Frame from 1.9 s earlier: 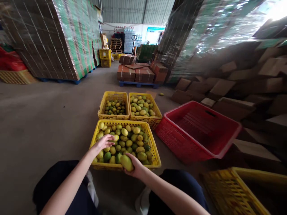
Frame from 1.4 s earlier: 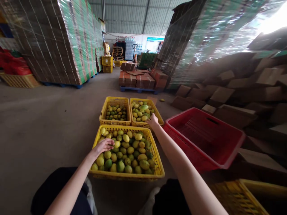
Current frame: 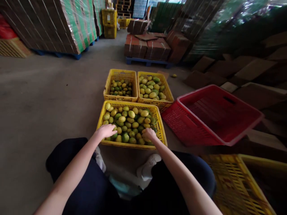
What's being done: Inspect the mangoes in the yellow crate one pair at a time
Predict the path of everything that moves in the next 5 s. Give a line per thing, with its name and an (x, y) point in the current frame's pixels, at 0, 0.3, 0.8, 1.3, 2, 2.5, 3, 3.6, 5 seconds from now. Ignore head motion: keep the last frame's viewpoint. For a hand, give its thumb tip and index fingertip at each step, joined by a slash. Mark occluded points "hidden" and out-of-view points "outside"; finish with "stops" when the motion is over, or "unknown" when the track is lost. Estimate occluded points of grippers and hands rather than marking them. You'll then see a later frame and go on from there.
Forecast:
mottled yellow-green mango: (147, 137) (131, 124) (105, 118) (95, 113) (115, 111) (122, 114) (122, 108) (122, 108) (117, 113)
smooth yellow mango: hidden hidden hidden (131, 114) (136, 113) (132, 111) (134, 104) (136, 106) (138, 111)
left hand: (119, 127)/(115, 127) (123, 118)/(129, 122) (101, 114)/(106, 109) (92, 110)/(94, 104) (112, 105)/(115, 107) (124, 118)/(123, 106) (125, 112)/(122, 99) (126, 114)/(119, 102) (113, 105)/(115, 105)
right hand: (140, 135)/(141, 132) (128, 118)/(131, 120) (136, 128)/(137, 129) (129, 116)/(132, 111) (134, 116)/(137, 113) (131, 115)/(133, 105) (133, 109)/(133, 99) (134, 112)/(137, 100) (139, 99)/(136, 105)

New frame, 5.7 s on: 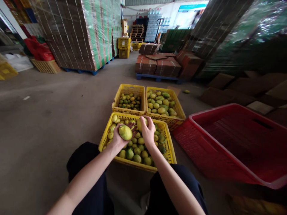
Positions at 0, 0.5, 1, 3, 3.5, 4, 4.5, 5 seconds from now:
mottled yellow-green mango: (125, 133) (122, 131) (140, 120) (126, 127) (137, 128) (137, 127) (145, 123) (142, 121)
smooth yellow mango: (141, 124) (124, 122) (112, 120) hidden (123, 127) (122, 127) (117, 122) (125, 119)
left hand: (123, 123)/(127, 122) (118, 117)/(125, 116) (106, 112)/(113, 114) unknown
right hand: (141, 116)/(140, 119) (117, 137)/(120, 125) (133, 125)/(139, 115) (130, 123)/(129, 124) (140, 118)/(136, 122) (141, 118)/(136, 122) (147, 116)/(141, 114) (149, 113)/(145, 111)

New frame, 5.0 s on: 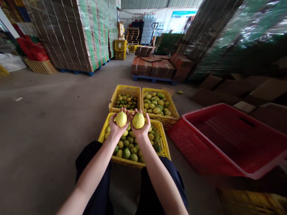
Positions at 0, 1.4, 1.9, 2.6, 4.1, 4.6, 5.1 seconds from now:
mottled yellow-green mango: (138, 121) (155, 123) (137, 148) hidden hidden hidden hidden
plump yellow mango: hidden hidden hidden hidden (148, 130) (160, 128) (160, 125)
right hand: (144, 113)/(141, 110) (159, 116)/(159, 113) (136, 140)/(134, 139) unknown

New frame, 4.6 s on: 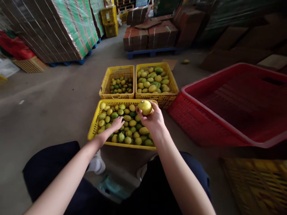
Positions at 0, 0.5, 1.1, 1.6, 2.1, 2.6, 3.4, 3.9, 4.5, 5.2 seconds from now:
plump yellow mango: (145, 107) (145, 104) (144, 105) (135, 113) (119, 106) (122, 110) (123, 107) (123, 109) (119, 113) (112, 106)
small yellow mango: hidden hidden (122, 118) (116, 112) (114, 112) (111, 111) (113, 106) (112, 108) (111, 112) (109, 113)
left hand: (123, 121)/(124, 119) (128, 121)/(128, 116) (124, 115)/(123, 120) (113, 106)/(122, 113) unknown
right hand: (148, 100)/(146, 101) (149, 99)/(145, 98) (149, 101)/(142, 101) (136, 114)/(136, 110) (112, 109)/(120, 101) (128, 101)/(119, 104) (128, 99)/(124, 103) (124, 102)/(122, 105) (122, 101)/(119, 108) (99, 116)/(104, 107)

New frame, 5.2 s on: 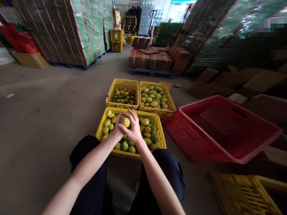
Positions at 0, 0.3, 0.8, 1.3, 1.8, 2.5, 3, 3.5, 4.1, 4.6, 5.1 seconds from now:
plump yellow mango: (129, 115) (126, 113) (126, 120) (124, 116) (125, 116) (126, 122) (120, 127) (129, 119) (130, 117) (136, 118) (134, 121)
small yellow mango: (126, 122) (129, 124) (138, 120) (139, 119) (137, 121) (133, 113) (123, 114) (117, 116) (117, 115) (118, 115) (120, 115)
left hand: (124, 110)/(126, 109) (121, 106)/(127, 109) (122, 107)/(126, 113) (121, 108)/(124, 111) (124, 108)/(128, 107) (127, 113)/(128, 111) (119, 109)/(121, 107) (114, 104)/(115, 110) (113, 107)/(116, 108) (115, 108)/(118, 109) (118, 111)/(119, 109)
right hand: (118, 124)/(122, 115) (122, 123)/(128, 119) (133, 116)/(136, 114) (144, 111)/(140, 115) (141, 111)/(138, 114) (129, 115)/(128, 112) (115, 129)/(115, 120) (124, 121)/(130, 115) (132, 114)/(133, 114) (143, 111)/(135, 115) unknown

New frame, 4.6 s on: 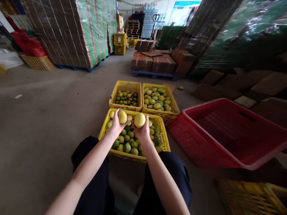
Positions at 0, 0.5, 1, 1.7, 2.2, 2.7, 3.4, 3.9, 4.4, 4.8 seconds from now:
plump yellow mango: (139, 120) (138, 123) (137, 125) (140, 122) (139, 123) (146, 125) (145, 134) (139, 146) hidden hidden
small yellow mango: (122, 116) (123, 117) (125, 118) (122, 119) (116, 123) (121, 157) hidden hidden hidden hidden
left hand: (119, 109)/(122, 111) (122, 113)/(123, 111) (122, 114)/(126, 111) (118, 112)/(122, 112) (115, 118)/(120, 116) (134, 154)/(130, 152) (131, 142)/(128, 141) (121, 141)/(114, 138) (123, 132)/(114, 135) (120, 141)/(116, 140)

